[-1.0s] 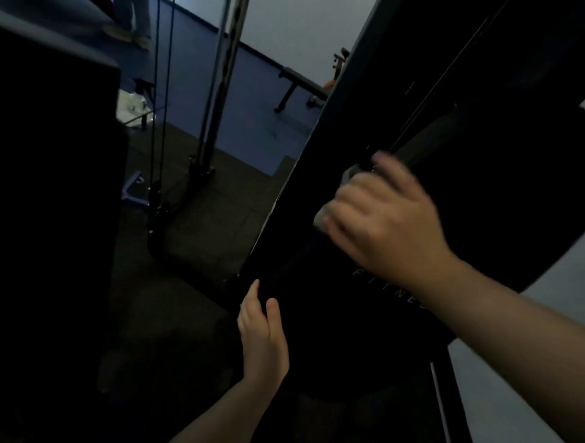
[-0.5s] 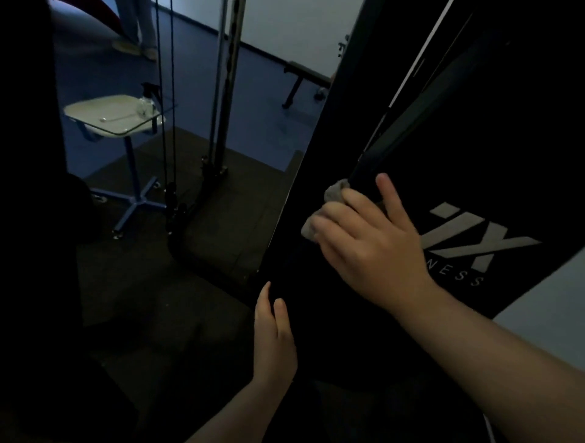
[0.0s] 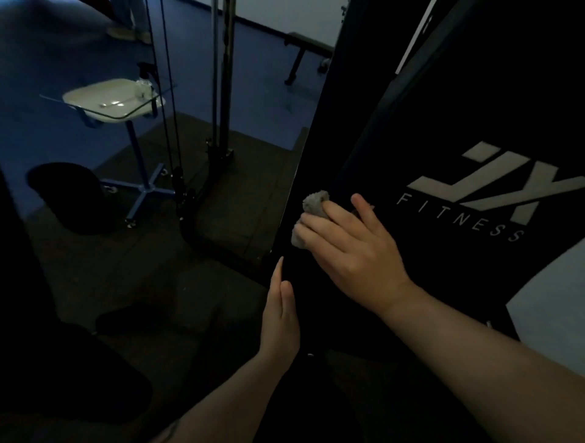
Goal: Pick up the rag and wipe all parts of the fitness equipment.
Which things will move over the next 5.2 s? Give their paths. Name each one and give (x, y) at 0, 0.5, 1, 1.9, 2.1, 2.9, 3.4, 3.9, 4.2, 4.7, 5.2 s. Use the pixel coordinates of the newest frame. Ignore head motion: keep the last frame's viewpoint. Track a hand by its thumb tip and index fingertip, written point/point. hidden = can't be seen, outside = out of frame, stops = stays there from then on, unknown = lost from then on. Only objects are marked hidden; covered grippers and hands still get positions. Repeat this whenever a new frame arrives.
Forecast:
gray cleaning rag: (309, 217) (293, 306) outside outside outside outside outside outside outside outside outside
left hand: (293, 276)/(287, 253) (271, 300)/(286, 282) (275, 395)/(276, 381) outside outside outside outside outside outside outside outside
right hand: (319, 232)/(306, 216) (317, 341)/(289, 312) outside/(340, 429) outside outside outside outside outside outside outside outside

